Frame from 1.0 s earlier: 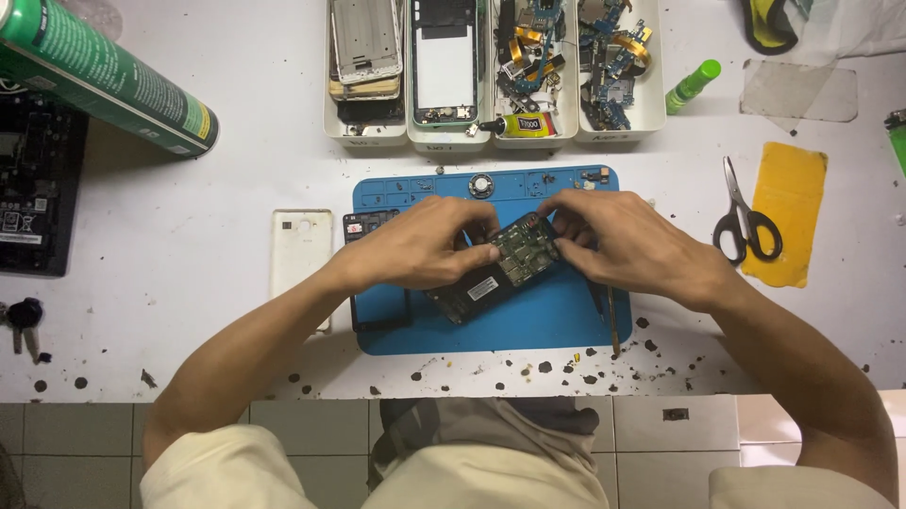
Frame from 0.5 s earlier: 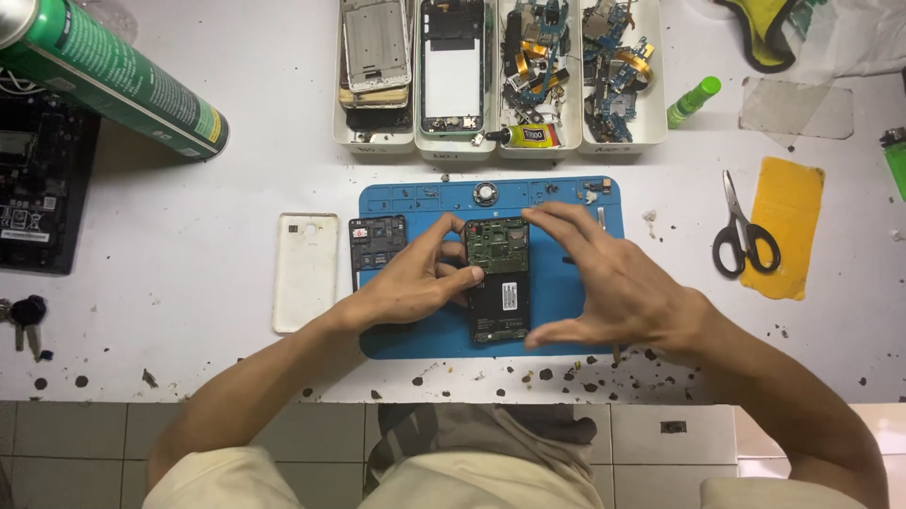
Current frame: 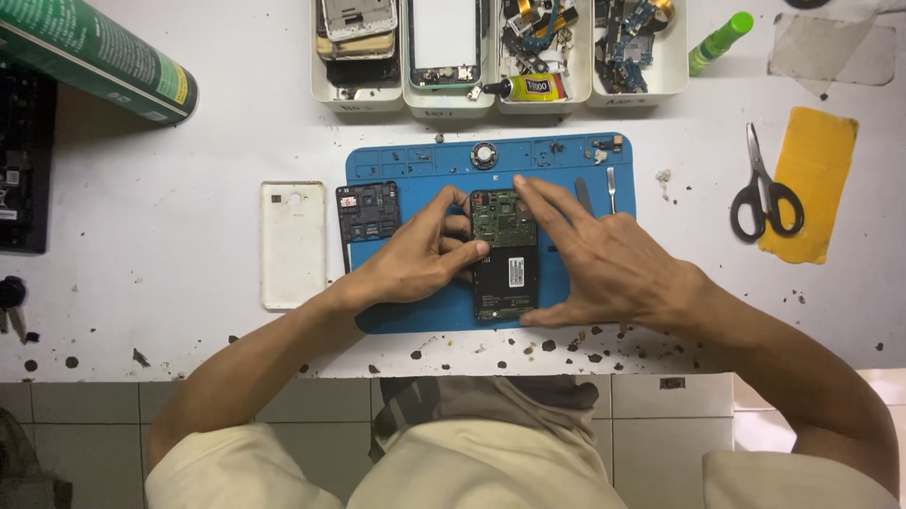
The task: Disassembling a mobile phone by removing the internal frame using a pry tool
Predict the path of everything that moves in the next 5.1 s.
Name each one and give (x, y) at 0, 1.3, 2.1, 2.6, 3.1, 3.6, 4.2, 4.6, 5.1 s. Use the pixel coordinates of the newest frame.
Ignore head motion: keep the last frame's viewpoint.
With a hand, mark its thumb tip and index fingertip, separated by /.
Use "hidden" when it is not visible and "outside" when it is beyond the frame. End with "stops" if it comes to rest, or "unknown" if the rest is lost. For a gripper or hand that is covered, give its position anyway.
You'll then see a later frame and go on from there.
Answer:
left hand: (484, 243)/(480, 216) (415, 153)/(449, 147) (447, 186)/(484, 164) (451, 181)/(488, 144) (450, 172)/(487, 143) (451, 176)/(486, 143) (449, 169)/(484, 143) (459, 179)/(490, 143) (449, 181)/(484, 144)
right hand: (528, 322)/(515, 179) (633, 157)/(615, 144) (551, 196)/(553, 171) (541, 190)/(544, 166) (529, 179)/(537, 162) (534, 182)/(539, 169) (527, 173)/(534, 160) (534, 178)/(545, 162) (529, 178)/(536, 164)

